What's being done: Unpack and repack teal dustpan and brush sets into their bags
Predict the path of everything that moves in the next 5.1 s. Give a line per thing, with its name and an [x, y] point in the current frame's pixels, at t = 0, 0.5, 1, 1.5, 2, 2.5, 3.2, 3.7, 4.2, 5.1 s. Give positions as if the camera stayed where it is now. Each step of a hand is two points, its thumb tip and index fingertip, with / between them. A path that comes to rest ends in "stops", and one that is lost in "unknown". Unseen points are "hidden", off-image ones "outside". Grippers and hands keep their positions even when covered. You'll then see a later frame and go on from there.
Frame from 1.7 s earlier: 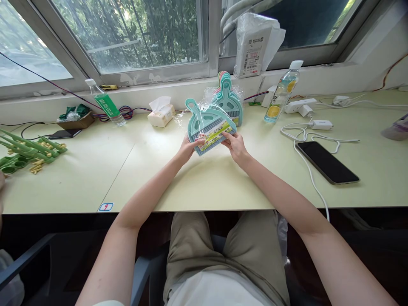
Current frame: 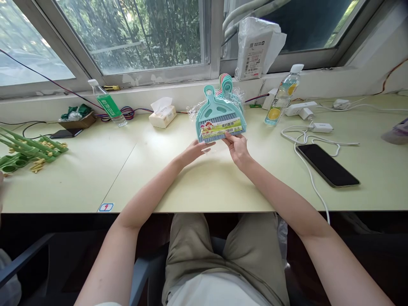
teal dustpan: [219, 117] [196, 134] [197, 133] [210, 125] [210, 125] [209, 125] [208, 123] [208, 124] [198, 122] [206, 132]
teal hand brush with blue bristles: [217, 114] [194, 129] [195, 129] [208, 122] [208, 122] [207, 122] [206, 120] [207, 121] [196, 119] [206, 130]
clear plastic bag: [217, 119] [196, 135] [197, 136] [210, 128] [209, 128] [208, 128] [207, 126] [208, 127] [198, 126] [207, 133]
yellow-green label card: [221, 128] [203, 143] [204, 142] [213, 133] [212, 134] [211, 135] [211, 135] [211, 136] [201, 131] [208, 141]
left hand: [206, 142]/[213, 136] [180, 125]/[193, 128] unknown
right hand: [224, 132]/[226, 127] [209, 142]/[209, 140] [209, 143]/[210, 139] [218, 137]/[220, 131] [216, 139]/[219, 134] [215, 140]/[218, 135] [217, 137]/[217, 137] [217, 136]/[218, 136] [222, 140]/[219, 140] [230, 128]/[226, 128]

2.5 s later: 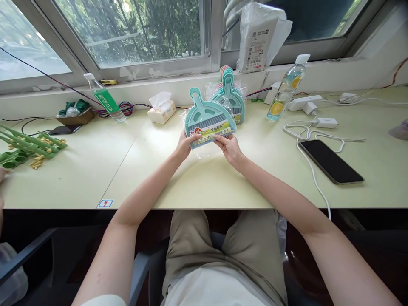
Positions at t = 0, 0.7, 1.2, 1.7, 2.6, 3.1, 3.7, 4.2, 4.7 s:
teal dustpan: [208, 120] [208, 118] [208, 119] [198, 117] [206, 128] [200, 122] [206, 128] [208, 122] [211, 126]
teal hand brush with blue bristles: [207, 116] [206, 114] [206, 115] [196, 114] [205, 125] [199, 120] [205, 125] [207, 120] [210, 123]
clear plastic bag: [208, 123] [207, 121] [208, 122] [197, 121] [206, 128] [201, 122] [206, 126] [208, 123] [211, 127]
yellow-green label card: [211, 130] [211, 130] [211, 131] [201, 126] [208, 136] [203, 129] [208, 135] [210, 131] [213, 135]
left hand: [203, 135]/[199, 124] [203, 135]/[196, 121] [203, 137]/[197, 123] [192, 131]/[190, 123] [200, 139]/[200, 134] [193, 133]/[193, 128] [198, 141]/[199, 137] [203, 144]/[203, 133] [205, 140]/[203, 129]
right hand: [215, 135]/[218, 131] [216, 133]/[217, 132] [217, 132]/[218, 132] [222, 135]/[219, 135] [230, 122]/[226, 123] [218, 140]/[217, 120] [222, 130]/[219, 133] [224, 127]/[221, 125] [225, 129]/[226, 122]

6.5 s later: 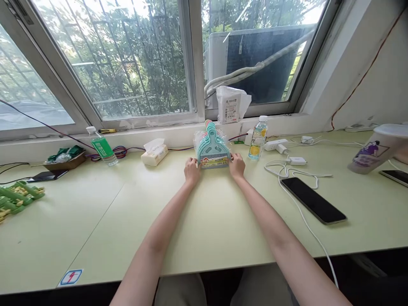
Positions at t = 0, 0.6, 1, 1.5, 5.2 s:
left hand: [201, 164]/[200, 163] [201, 162]/[199, 159] [202, 163]/[199, 159] [185, 170]/[182, 165] [176, 183]/[154, 168]
right hand: [230, 159]/[229, 154] [231, 156]/[231, 152] [231, 154]/[232, 152] [243, 170]/[241, 162] [228, 165]/[231, 162]

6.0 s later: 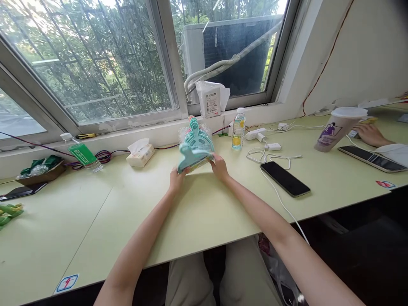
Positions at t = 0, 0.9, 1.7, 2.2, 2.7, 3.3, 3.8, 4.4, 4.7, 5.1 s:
teal dustpan: [194, 158] [178, 161] [187, 173] [190, 187] [189, 185] [190, 186] [202, 164] [197, 169] [195, 171] [203, 179]
teal hand brush with blue bristles: [193, 156] [177, 160] [185, 171] [187, 187] [186, 185] [187, 186] [199, 162] [194, 167] [193, 169] [202, 178]
clear plastic bag: [194, 158] [178, 161] [185, 173] [184, 188] [181, 186] [180, 189] [154, 178] [148, 181] stops
yellow-green label card: hidden [188, 166] [196, 176] [202, 187] [201, 184] [202, 185] [210, 167] [206, 168] [224, 153] [296, 173]
left hand: [189, 168]/[186, 166] [182, 169]/[179, 167] [168, 164]/[176, 166] [165, 165]/[167, 164] [172, 172]/[171, 171] [173, 172]/[172, 174] [136, 177]/[129, 176] [188, 173]/[182, 167] [186, 175]/[183, 167] [193, 177]/[191, 172]
right hand: [210, 160]/[208, 156] [196, 169]/[196, 168] [196, 172]/[199, 168] [200, 182]/[197, 176] [200, 181]/[197, 175] [199, 181]/[197, 174] [210, 164]/[213, 160] [208, 164]/[208, 162] [233, 153]/[227, 154] [266, 150]/[256, 151]

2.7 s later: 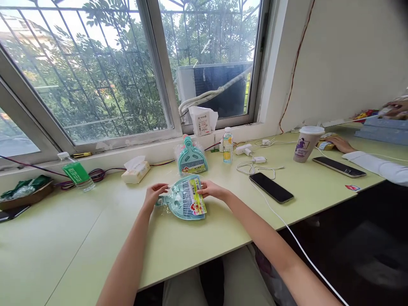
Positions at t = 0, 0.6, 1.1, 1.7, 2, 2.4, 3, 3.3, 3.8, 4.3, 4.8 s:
teal dustpan: [186, 199] [187, 200] [197, 178] [193, 183] [191, 185] [199, 193] [205, 200] [203, 202] [194, 196] [182, 202] [183, 201]
teal hand brush with blue bristles: [183, 199] [183, 200] [195, 177] [190, 182] [189, 184] [198, 192] [201, 200] [196, 202] [224, 176] [225, 192] [229, 189]
clear plastic bag: [178, 199] [177, 201] [151, 193] [147, 195] stops
yellow-green label card: [197, 196] [198, 197] [205, 180] [201, 181] [217, 166] [280, 181] stops
left hand: [170, 187]/[168, 186] [170, 186]/[169, 189] [133, 194]/[126, 194] [185, 187]/[178, 182] [183, 188]/[179, 182] [190, 191]/[187, 187] [194, 192]/[191, 190] [190, 189]/[185, 187] [182, 187]/[181, 187] [168, 187]/[168, 193] [170, 191]/[168, 195]
right hand: [196, 194]/[193, 188] [195, 194]/[193, 188] [205, 178]/[208, 174] [203, 178]/[203, 176] [225, 166]/[220, 168] [253, 162]/[245, 164] [200, 186]/[202, 185] [197, 188]/[200, 189] [223, 167]/[217, 178] [220, 177]/[225, 181] [221, 184]/[225, 182]

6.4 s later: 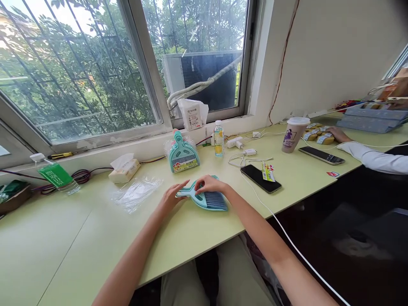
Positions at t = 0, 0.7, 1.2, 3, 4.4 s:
teal dustpan: [206, 194] [204, 192] [205, 192] [185, 184] [181, 182]
teal hand brush with blue bristles: [205, 196] [204, 196] [205, 195] [184, 183] [179, 179]
yellow-green label card: [268, 172] [268, 172] [268, 172] [246, 161] [183, 185]
left hand: [188, 198]/[190, 182] [181, 196]/[189, 189] [181, 198]/[189, 193] [181, 191]/[180, 184] [174, 191]/[174, 178]
right hand: [195, 195]/[195, 192] [192, 193]/[192, 189] [193, 193]/[193, 189] [256, 158]/[251, 155] [200, 175]/[195, 178]

